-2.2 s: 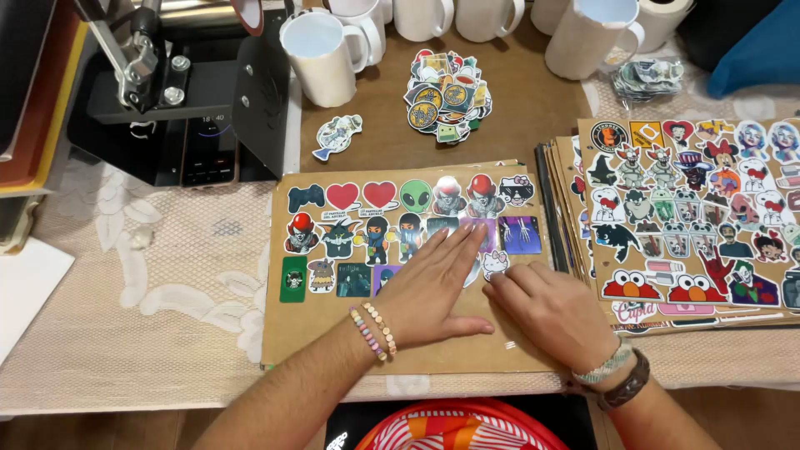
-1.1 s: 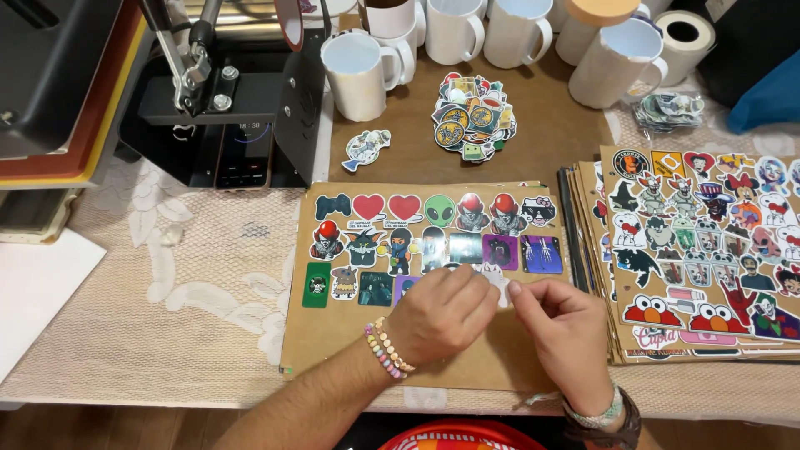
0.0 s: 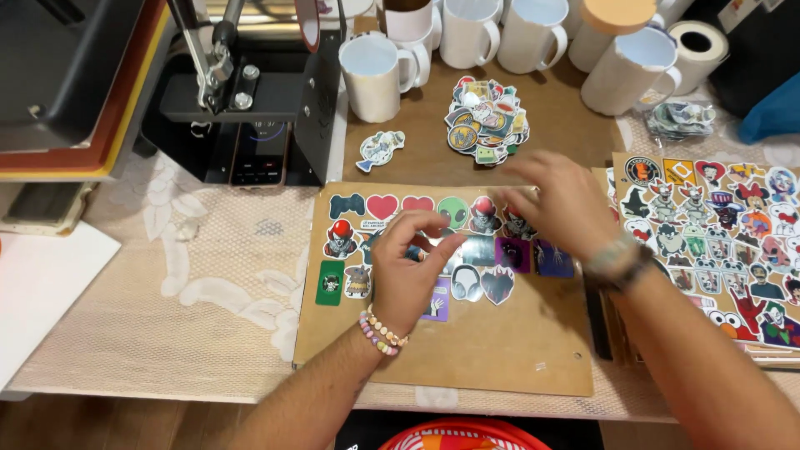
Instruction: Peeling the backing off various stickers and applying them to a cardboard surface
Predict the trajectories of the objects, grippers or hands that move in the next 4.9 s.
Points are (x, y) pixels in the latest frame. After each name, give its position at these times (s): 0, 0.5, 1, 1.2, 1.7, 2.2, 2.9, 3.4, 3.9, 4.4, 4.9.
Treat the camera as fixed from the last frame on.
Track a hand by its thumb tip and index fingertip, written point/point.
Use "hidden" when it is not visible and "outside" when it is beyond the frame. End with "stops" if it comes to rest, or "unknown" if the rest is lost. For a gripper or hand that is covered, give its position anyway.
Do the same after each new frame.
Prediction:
dark heart-shaped sticker: (498, 285) (496, 286) (541, 246) (529, 257) (507, 228) (495, 228) (498, 224) (496, 195) (482, 140) (475, 148) (475, 148)
left hand: (463, 236)/(446, 223) (499, 353)/(486, 223) (497, 353)/(490, 225) (504, 283)/(502, 256) (481, 259)/(490, 248) (470, 250)/(480, 230) (467, 247)/(472, 223) (463, 247)/(470, 224) (457, 245)/(467, 226) (491, 348)/(487, 228) (493, 320)/(495, 235)
right hand: (503, 190)/(499, 173) (496, 305)/(504, 272) (566, 246)/(560, 247) (554, 257)/(543, 267) (515, 174)/(512, 174) (504, 239)/(505, 215) (501, 242)/(503, 213) (496, 209)/(499, 187) (490, 149)/(494, 139) (489, 301)/(504, 294) (526, 256)/(524, 258)

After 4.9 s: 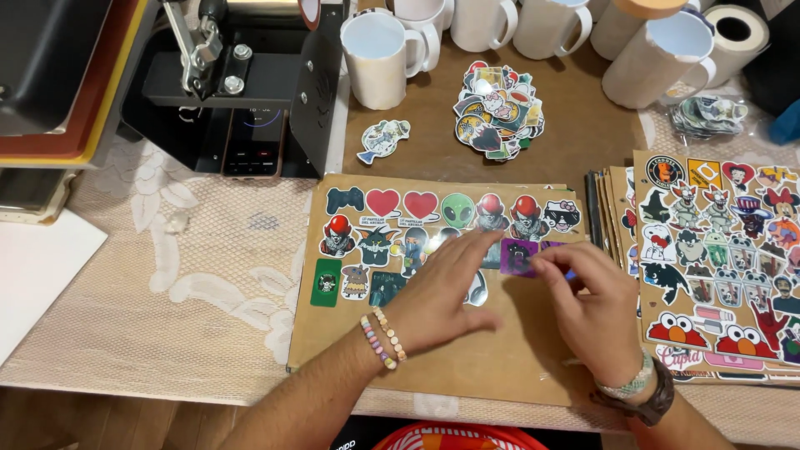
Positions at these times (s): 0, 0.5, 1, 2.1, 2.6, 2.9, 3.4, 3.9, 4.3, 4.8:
grey alien head sticker: (476, 290) (476, 290) (476, 290) (484, 256) (521, 217) (494, 109) (495, 116) stops
light purple rectangular character sticker: hidden hidden hidden (437, 307) (437, 307) (437, 307) (437, 307) (453, 258) (440, 280) (449, 289)
left hand: (499, 327)/(504, 237) (505, 282)/(507, 271) (502, 283)/(506, 278) (459, 366)/(475, 214) (470, 250)/(475, 231) (442, 219)/(448, 203) (423, 381)/(402, 262) (422, 382)/(387, 258) (415, 307)/(403, 296) (442, 296)/(435, 295)
right hand: (537, 262)/(536, 264) (514, 279)/(516, 268) (512, 282)/(505, 259) (501, 257)/(499, 261) (543, 224)/(533, 226) (507, 122)/(509, 113) (437, 337)/(436, 282) (485, 246)/(490, 265) (468, 276)/(468, 288) (464, 294)/(466, 302)

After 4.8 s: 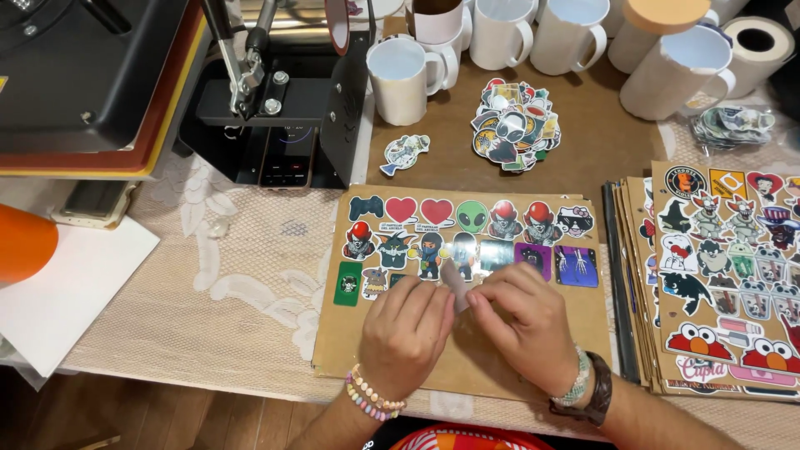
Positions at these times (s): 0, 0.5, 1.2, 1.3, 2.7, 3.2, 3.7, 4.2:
light purple rectangular character sticker: (455, 286) (452, 291) (503, 117) (500, 102) (509, 111) stops
left hand: (451, 295)/(445, 294) (434, 294)/(435, 290) (426, 291)/(405, 248) (428, 294)/(411, 249) (458, 356)/(461, 275) (386, 354)/(369, 260) (404, 351)/(369, 262) (432, 336)/(434, 199)
right hand: (472, 294)/(475, 303) (473, 290)/(478, 302) (510, 124)/(533, 150) (518, 113)/(524, 126) (489, 290)/(474, 274) (466, 318)/(472, 311) (482, 248)/(494, 205) (450, 299)/(455, 258)

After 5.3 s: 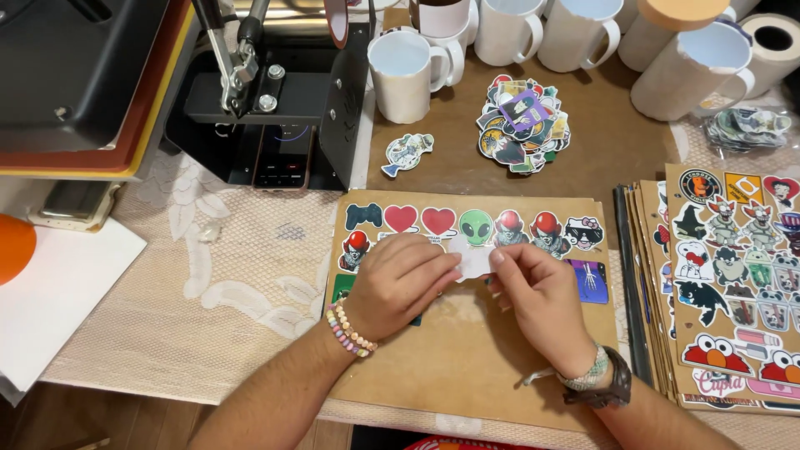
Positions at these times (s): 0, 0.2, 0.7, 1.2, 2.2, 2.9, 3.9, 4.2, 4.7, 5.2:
ninja sticker with orange face: (472, 259) (473, 262) (471, 261) (509, 223) (540, 111) stops
ninja sticker with yellow accents: (431, 270) (431, 270) (431, 270) (431, 270) (431, 270) (428, 242) (451, 245) (457, 245) (462, 245) (460, 253)
left hand: (456, 274)/(461, 259) (463, 274)/(466, 259) (448, 261)/(447, 229) (429, 242)/(420, 205) (423, 239)/(417, 186) (409, 341)/(412, 200) (450, 268)/(445, 255) (425, 239)/(427, 241) (454, 261)/(459, 248) (455, 265)/(471, 248)
right hand: (495, 256)/(485, 262) (491, 261)/(488, 277) (485, 269)/(483, 279) (541, 234)/(532, 246) (467, 226)/(478, 209) (450, 246)/(462, 249) (468, 249)/(466, 269) (483, 243)/(478, 261) (473, 247)/(469, 265) (470, 252)/(465, 268)

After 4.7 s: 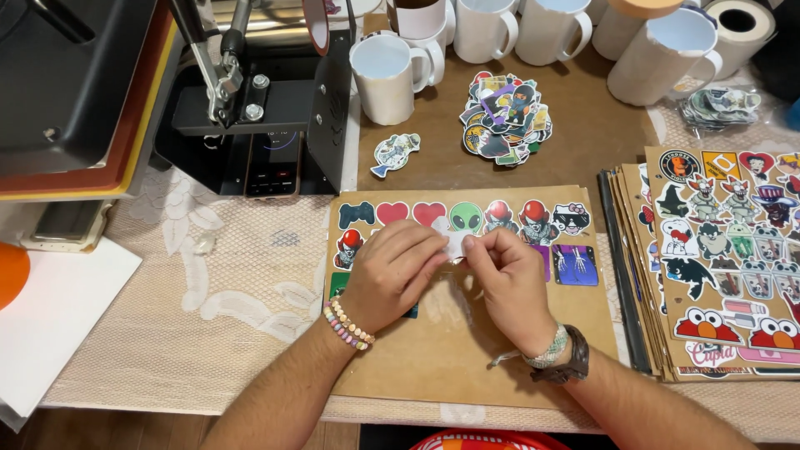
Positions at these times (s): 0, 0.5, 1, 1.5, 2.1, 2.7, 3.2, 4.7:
ninja sticker with yellow accents: (451, 239) (450, 246) (451, 241) (452, 244) (459, 234) (476, 222) (494, 104) (494, 108)
dark spiky-haired character sticker: (392, 263) (392, 263) (392, 263) (392, 263) (392, 263) (392, 263) (392, 263) (401, 216)
left hand: (444, 254)/(448, 241) (445, 258)/(459, 239) (397, 228)/(386, 194) (445, 256)/(453, 229) (411, 230)/(402, 202) (412, 227)/(409, 222) (383, 216)/(391, 193) (325, 192)/(347, 181)
right hand: (463, 240)/(460, 258) (460, 245)/(456, 261) (477, 237)/(471, 255) (463, 245)/(461, 262) (485, 236)/(481, 253) (508, 227)/(501, 243) (505, 122)/(503, 124) (415, 202)/(425, 215)

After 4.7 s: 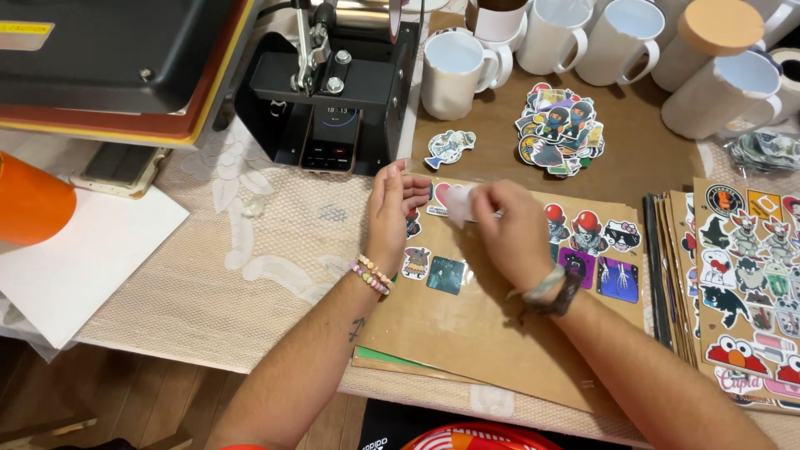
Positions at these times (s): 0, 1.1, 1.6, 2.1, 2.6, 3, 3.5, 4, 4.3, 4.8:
dark spiky-haired character sticker: (460, 204) (478, 218) (566, 126) stops
left hand: (389, 169)/(407, 163) (444, 206)/(423, 166) (458, 217)/(456, 178) (477, 236)/(477, 194) (480, 239)/(484, 199) (485, 235)/(489, 203) (484, 226)/(490, 206) (459, 199)/(460, 177) (439, 330)/(445, 201) (436, 338)/(439, 206)
right hand: (476, 192)/(481, 207) (499, 213)/(490, 230) (538, 162)/(543, 144) (511, 219)/(510, 215) (518, 219)/(515, 215) (506, 231)/(500, 225) (513, 229)/(506, 211) (498, 235)/(503, 204) (459, 310)/(459, 265) (457, 296)/(460, 287)

